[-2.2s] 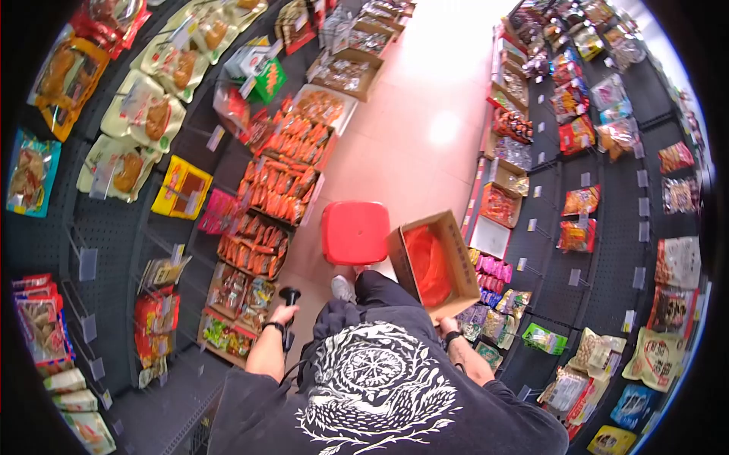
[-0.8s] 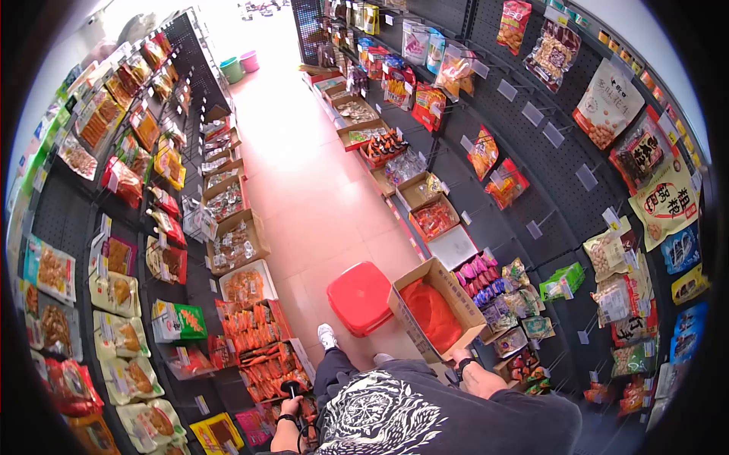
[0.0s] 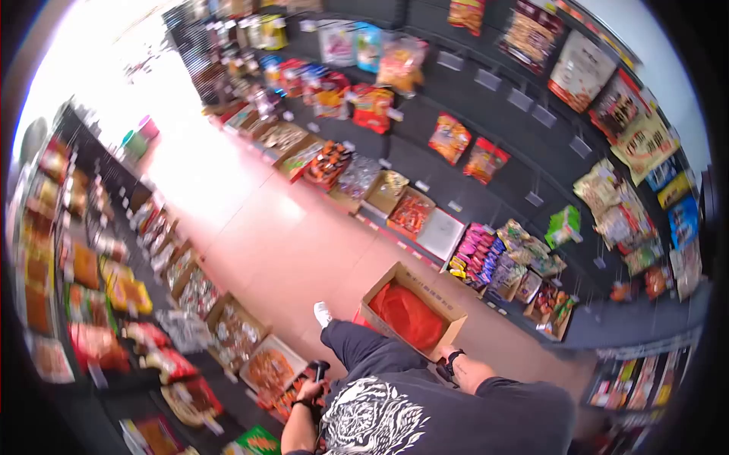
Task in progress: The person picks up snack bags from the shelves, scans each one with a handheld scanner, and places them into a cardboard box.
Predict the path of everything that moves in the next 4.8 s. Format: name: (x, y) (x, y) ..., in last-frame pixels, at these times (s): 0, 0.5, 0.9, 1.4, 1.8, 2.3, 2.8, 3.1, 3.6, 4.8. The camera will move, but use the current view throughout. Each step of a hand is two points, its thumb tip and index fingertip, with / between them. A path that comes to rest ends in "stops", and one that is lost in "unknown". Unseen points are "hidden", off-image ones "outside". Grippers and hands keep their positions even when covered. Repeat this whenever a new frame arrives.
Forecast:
open cardboard box: (412, 312) (399, 282) (394, 285) (343, 352) (341, 354) (396, 372) (439, 361) (446, 368) (467, 379) (545, 399)
black handheld barcode scanner: (319, 371) (254, 271) (327, 215) (371, 208) (384, 231) (420, 234) (460, 243) (491, 267) (499, 269) (549, 302)
red plastic bag: (408, 315) (396, 287) (387, 285) (342, 347) (339, 348) (395, 366) (434, 355) (441, 362) (462, 374) (538, 399)
left hand: (326, 379)/(325, 384) (259, 275)/(251, 281) (321, 222)/(314, 222) (364, 212)/(358, 207) (374, 232)/(371, 226) (411, 239)/(404, 233) (453, 246)/(447, 237) (482, 266)/(476, 259) (491, 272)/(487, 267) (545, 306)/(538, 300)
right hand: (439, 350)/(437, 352) (395, 325)/(393, 329) (355, 325)/(351, 329) (294, 325)/(290, 327) (294, 317)/(293, 325) (343, 354)/(341, 358) (393, 350)/(387, 345) (398, 351)/(393, 352) (421, 360)/(420, 363) (513, 406)/(511, 409)

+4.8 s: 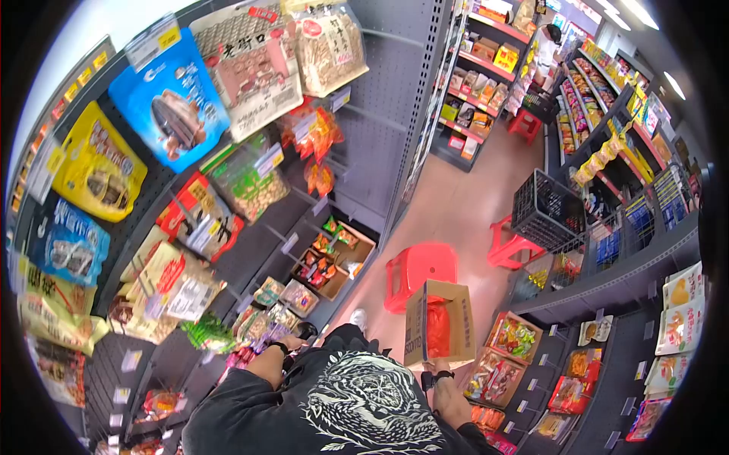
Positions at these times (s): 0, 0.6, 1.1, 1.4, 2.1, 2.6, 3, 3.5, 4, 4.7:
open cardboard box: (440, 325) (456, 267) (442, 249) (443, 240) stops
black handheld barcode scanner: (305, 332) (338, 282) (359, 251) (407, 213) (421, 211) (404, 212) (410, 207) (413, 208) (402, 214) (376, 236)
red plastic bag: (437, 329) (452, 267) (437, 252) (434, 237) (441, 243) stops
red and clear snack bag: (318, 131) (318, 131) (318, 131) (318, 131) (321, 127) (326, 126) (344, 130) (347, 134) (321, 198) (318, 203)
left hand: (308, 345)/(300, 350) (336, 293)/(329, 292) (365, 271)/(352, 266) (415, 235)/(397, 226) (327, 142)/(313, 144) (323, 133)/(318, 132) (335, 139)/(331, 137) (340, 147)/(331, 143) (309, 196)/(339, 192) (312, 202)/(340, 200)
right hand: (433, 376)/(437, 376) (451, 299)/(449, 298) (450, 278)/(450, 284) (445, 242)/(437, 232) (416, 224)/(415, 216) (398, 228)/(396, 219) (403, 222)/(401, 210) (404, 223)/(403, 211) (394, 233)/(395, 228) (380, 256)/(376, 240)

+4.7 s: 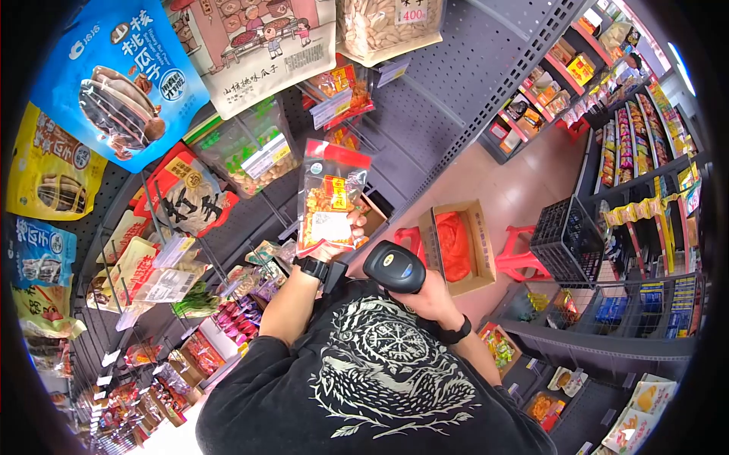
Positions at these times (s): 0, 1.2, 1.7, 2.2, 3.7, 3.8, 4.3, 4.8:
black handheld barcode scanner: (394, 268) (504, 263) (515, 267) (535, 278) (530, 278) (530, 279) (527, 275) (537, 254)
red plastic bag: (452, 246) (452, 246) (452, 246) (452, 246) (501, 225) (497, 226) (465, 238) (457, 242)
red and clear snack bag: (331, 199) (422, 218) (439, 236) (463, 216) (450, 229) stops
left hand: (324, 197)/(360, 203) (439, 212)/(449, 206) (457, 223)/(461, 224) (460, 218)/(454, 215) (509, 246)/(509, 243) (507, 252)/(507, 249) (471, 267)/(470, 257) (429, 164)/(419, 153)
right hand: (392, 296)/(392, 273) (500, 282)/(499, 275) (517, 285)/(516, 281) (531, 290)/(529, 287) (524, 288)/(524, 288) (524, 289)/(523, 288) (522, 286)/(521, 286) (531, 267)/(529, 260)

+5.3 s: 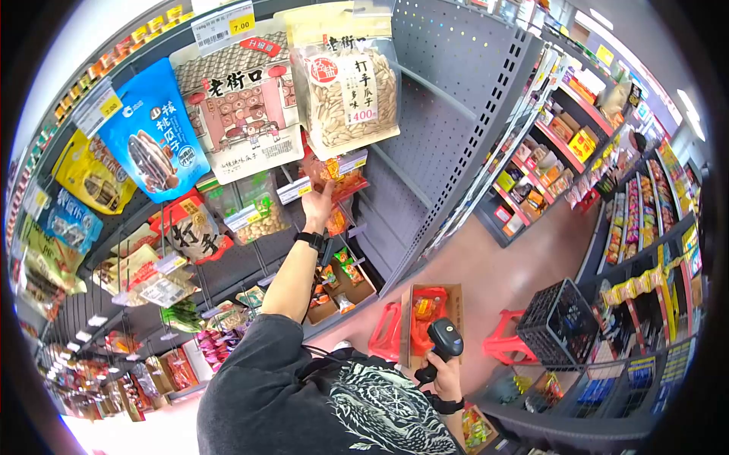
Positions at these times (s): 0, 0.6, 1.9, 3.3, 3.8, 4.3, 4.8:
black handheld barcode scanner: (443, 342) (408, 333) (365, 349) (427, 350) (451, 352) (477, 322) (514, 314)
red and clear snack bag: (336, 171) (336, 188) (345, 272) (364, 288) (383, 307) (440, 338) (453, 321)
left hand: (331, 181)/(321, 182) (335, 196)/(321, 188) (344, 275)/(364, 291) (373, 287)/(395, 283) (392, 304)/(407, 293) (448, 311)/(452, 321) (445, 313)/(455, 309)
right hand: (428, 355)/(432, 347) (390, 347)/(394, 342) (356, 367)/(366, 352) (417, 366)/(420, 360) (453, 369)/(450, 358) (467, 342)/(464, 331) (488, 323)/(496, 308)

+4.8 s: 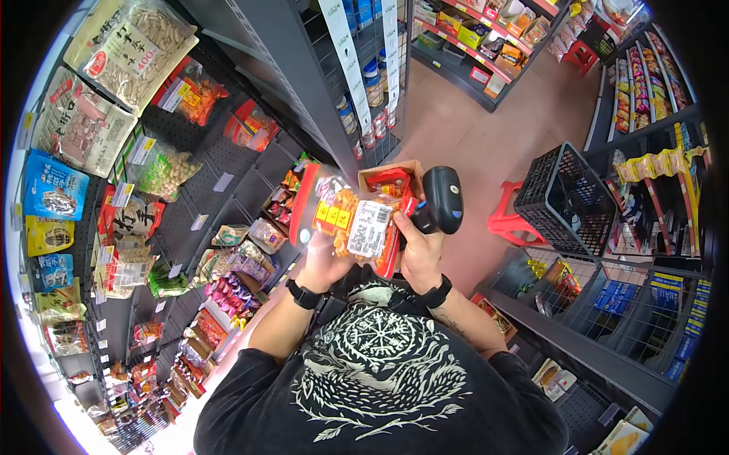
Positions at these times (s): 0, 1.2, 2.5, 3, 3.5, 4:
black handheld barcode scanner: (441, 201) (404, 238) (354, 227) (293, 255) (281, 245) (282, 246)
red and clear snack bag: (345, 222) (277, 178) (388, 195) stops
red and clear snack bag: (193, 93) (193, 93) (194, 103) (202, 110) (195, 126) (208, 129)
left hand: (328, 214)/(355, 203) (293, 203)/(289, 187) (195, 112)/(177, 117) (195, 116)/(191, 113) (180, 141)/(181, 135) (187, 152)/(193, 140)
right hand: (393, 219)/(410, 194) (393, 264)/(397, 246) (343, 256)/(342, 236) (280, 275)/(284, 263) (270, 266)/(275, 256) (268, 268)/(275, 253)

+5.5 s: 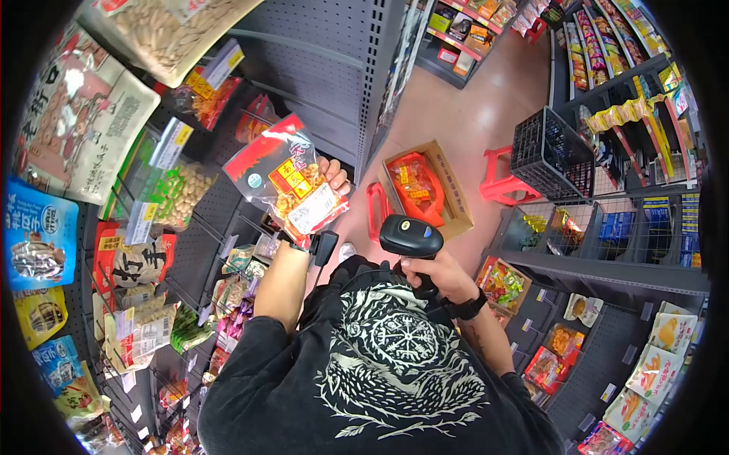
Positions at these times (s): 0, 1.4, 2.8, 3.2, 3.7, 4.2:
black handheld barcode scanner: (410, 238) (460, 217) (469, 227) (411, 249) (375, 257) (378, 254)
red and clear snack bag: (287, 180) (373, 211) (416, 179) stops
red and clear snack bag: (208, 96) (208, 96) (208, 96) (204, 90) (249, 97) (248, 117)
left hand: (307, 169)/(321, 174) (365, 195)/(381, 190) (357, 161)/(352, 154) (211, 99)/(179, 114) (247, 118)/(234, 114) (252, 145)/(240, 142)
right hand: (403, 264)/(400, 255) (473, 242)/(463, 231) (472, 253)/(464, 234) (406, 276)/(402, 255) (366, 282)/(368, 264) (367, 281)/(370, 265)

